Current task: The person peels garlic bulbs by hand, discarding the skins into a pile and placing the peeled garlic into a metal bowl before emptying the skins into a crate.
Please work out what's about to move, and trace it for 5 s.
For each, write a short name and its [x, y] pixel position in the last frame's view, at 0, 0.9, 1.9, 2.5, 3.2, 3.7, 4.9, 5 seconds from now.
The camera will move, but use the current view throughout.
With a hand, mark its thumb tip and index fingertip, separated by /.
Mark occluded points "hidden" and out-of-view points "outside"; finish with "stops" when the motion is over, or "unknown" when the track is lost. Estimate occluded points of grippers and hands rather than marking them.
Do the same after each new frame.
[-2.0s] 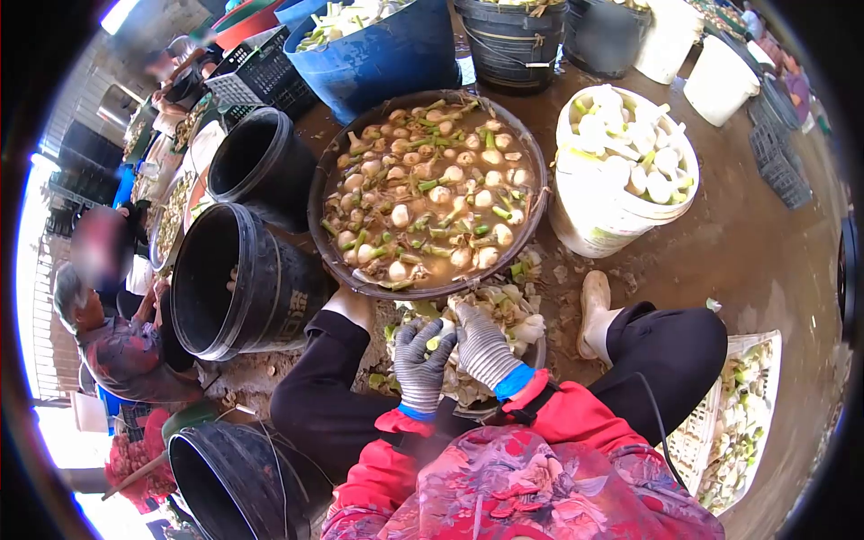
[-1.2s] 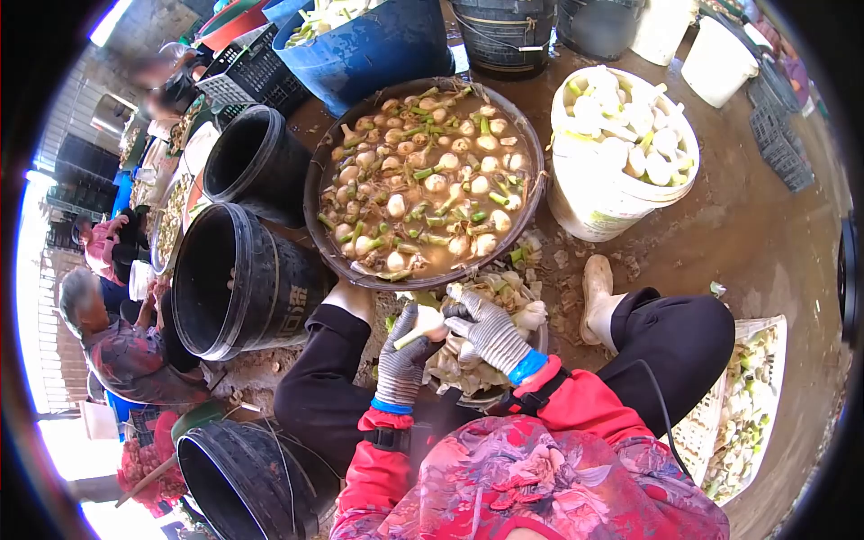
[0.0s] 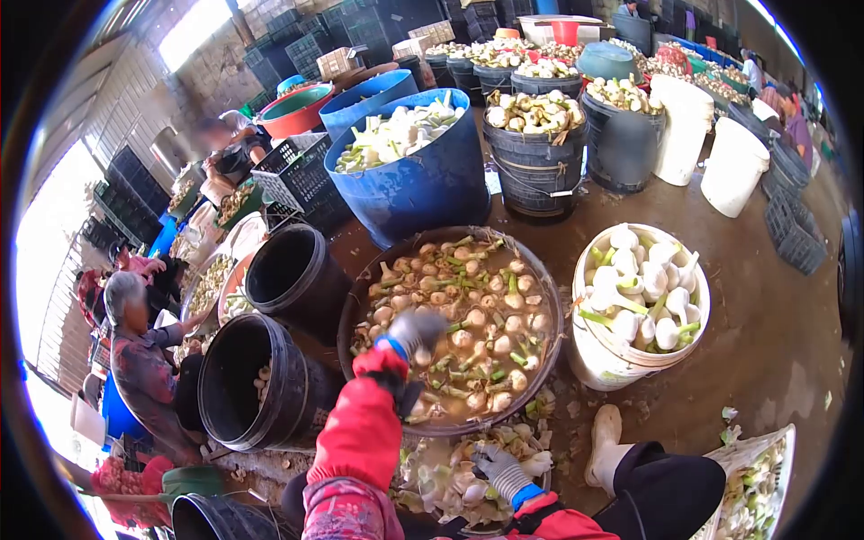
garlic bulb with green stem: hidden [450, 448] [459, 480] [458, 482] [459, 463] hidden [453, 485] [449, 478]
left hand: [436, 343]/[438, 332] [446, 457]/[443, 434] [447, 480]/[450, 470] [471, 497]/[454, 465] [468, 459]/[449, 439] [446, 492]/[454, 471] [430, 485]/[437, 473] [421, 482]/[429, 469]
right hand: [474, 459]/[472, 451] [474, 460]/[470, 451] [475, 479]/[474, 468] [471, 475]/[467, 466] [469, 468]/[467, 456] [491, 468]/[487, 459] [469, 468]/[468, 454] [476, 465]/[482, 453]

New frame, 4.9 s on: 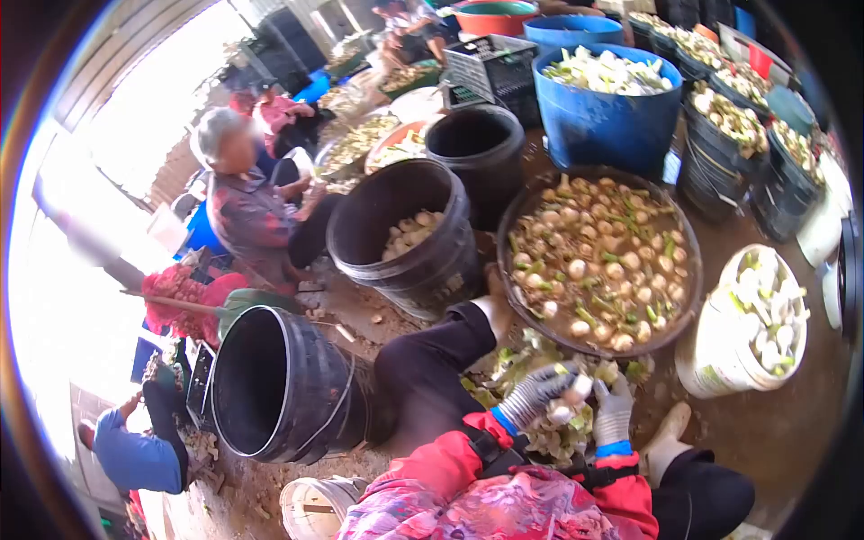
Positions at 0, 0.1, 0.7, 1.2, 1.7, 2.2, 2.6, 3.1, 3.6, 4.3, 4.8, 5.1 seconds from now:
garlic bulb with green stem: [578, 389] [580, 379] [566, 383] [554, 380] [592, 279] hidden hidden hidden hidden hidden hidden hidden
garlic bulb with green stem: [604, 333] [604, 333] [604, 333] [604, 333] [604, 333] [605, 327] [594, 349] [575, 384] [581, 389] [562, 373] [558, 376] [547, 395]
left hand: [567, 376]/[574, 369] [557, 371]/[565, 363] [567, 393]/[570, 377] [531, 369]/[547, 364] [591, 262]/[597, 269] [619, 328]/[615, 305] [608, 339]/[608, 313] [574, 384]/[577, 368] [580, 390]/[584, 369] [558, 358]/[566, 358] [549, 357]/[558, 359] [539, 363]/[555, 372]
right hand: [597, 380]/[600, 366] [604, 379]/[611, 372] [581, 386]/[587, 370] [604, 391]/[605, 378] [609, 385]/[612, 376] [594, 380]/[595, 372] [607, 375]/[605, 369] [598, 376]/[596, 364] [596, 383]/[596, 370] [586, 388]/[582, 381] [575, 392]/[574, 386] [601, 386]/[602, 384]

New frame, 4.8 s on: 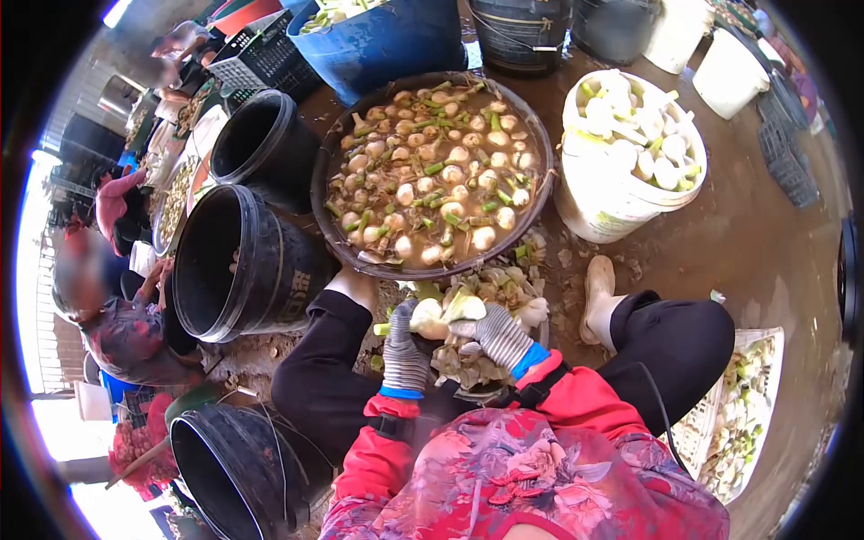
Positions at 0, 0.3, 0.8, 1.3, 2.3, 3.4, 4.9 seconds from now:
garlic bulb with green stem: [428, 320] [430, 345] [444, 323] [448, 320] [389, 321] [534, 217] hidden
left hand: [403, 310]/[417, 303] [393, 324]/[420, 320] [457, 323]/[444, 316] [456, 321]/[447, 319] [377, 317]/[389, 314] [483, 190]/[510, 200] [437, 187]/[424, 188]
right hand: [453, 327]/[450, 320] [485, 299]/[488, 295] [461, 322]/[457, 300] [456, 325]/[455, 301] [487, 319]/[472, 308] [477, 315]/[477, 311] [472, 300]/[472, 298]

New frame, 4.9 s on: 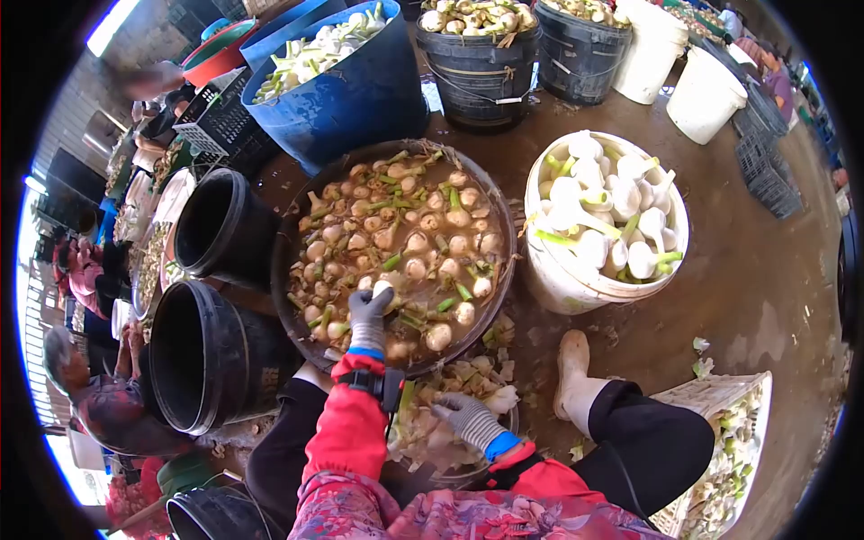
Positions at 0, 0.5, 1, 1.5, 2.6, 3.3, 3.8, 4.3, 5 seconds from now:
garlic bulb with green stem: [381, 290] [421, 414] [415, 427] [411, 419] [413, 445] [400, 438] [360, 429] hidden hidden
small paring knife: hidden hidden [444, 422] [445, 416] [441, 438] [426, 441] hidden hidden hidden
left hand: [389, 294]/[378, 291] [441, 427]/[406, 406] [381, 420]/[417, 413] [383, 411]/[410, 406] [424, 460]/[396, 418] [386, 436]/[385, 425] [334, 426]/[357, 416] [212, 162]/[227, 159] [439, 284]/[418, 272]
right hand: [431, 409]/[434, 402] [442, 404]/[441, 394] [437, 422]/[430, 405] [438, 410]/[434, 398] [432, 433]/[432, 408] [416, 442]/[426, 429] [448, 431]/[448, 425] [433, 428]/[439, 419] [437, 404]/[444, 401]

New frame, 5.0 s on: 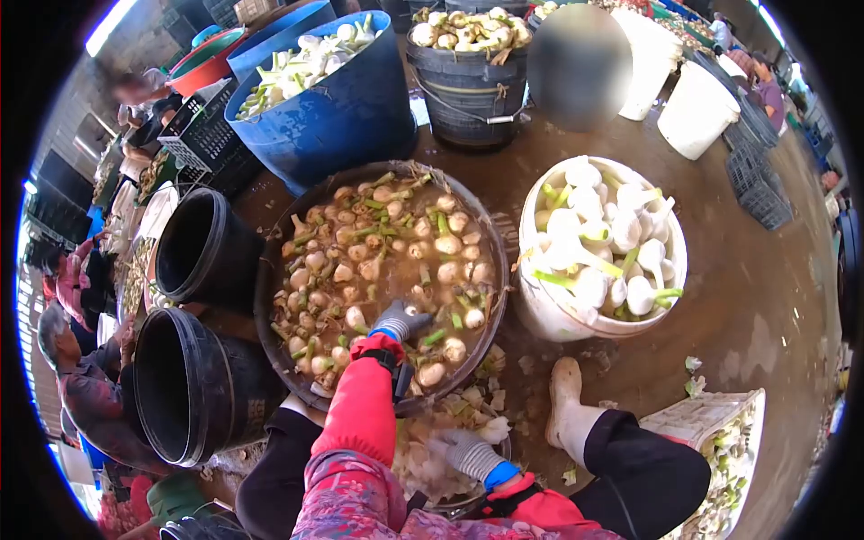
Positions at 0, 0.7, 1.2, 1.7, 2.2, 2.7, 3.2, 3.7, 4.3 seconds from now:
garlic bulb with long green stem: [413, 312] [411, 475] [393, 482] [393, 477] [399, 462] [416, 485] [411, 491] [346, 465] [400, 483]
small paring knife: hidden [430, 458] [421, 470] [425, 465] [433, 455] [437, 443] [428, 475] [507, 445] hidden
left hand: [428, 318]/[406, 303] [420, 496]/[403, 458] [390, 492]/[384, 462] [376, 483]/[379, 452] [367, 456]/[408, 456] [410, 518]/[416, 474] [412, 501]/[400, 455] [338, 473]/[349, 457] [412, 494]/[405, 482]
right hand: [429, 442]/[436, 437] [418, 457]/[415, 450] [414, 470]/[406, 456] [419, 463]/[410, 452] [427, 451]/[419, 440] [431, 439]/[430, 429] [422, 474]/[417, 452] [488, 443]/[481, 424] [419, 475]/[420, 455]

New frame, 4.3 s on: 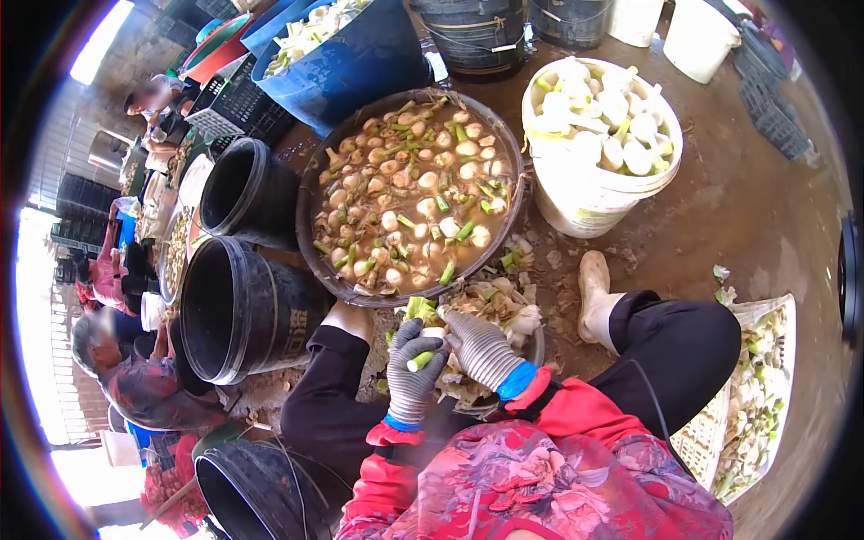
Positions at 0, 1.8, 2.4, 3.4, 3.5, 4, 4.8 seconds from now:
garlic bulb with pale stem: hidden hidden [422, 216] [464, 347] [471, 350] [448, 347] [439, 317]
left hand: [441, 357]/[433, 342] [399, 201]/[395, 202] [434, 215]/[424, 207] [418, 333]/[431, 317] [433, 342]/[431, 319] [427, 340]/[430, 324] [461, 337]/[423, 309]
right hand: [448, 335]/[448, 313] [467, 321]/[464, 308] [463, 300]/[465, 293] [463, 321]/[455, 312] [466, 320]/[458, 316] [456, 320]/[451, 319] [457, 320]/[453, 311]

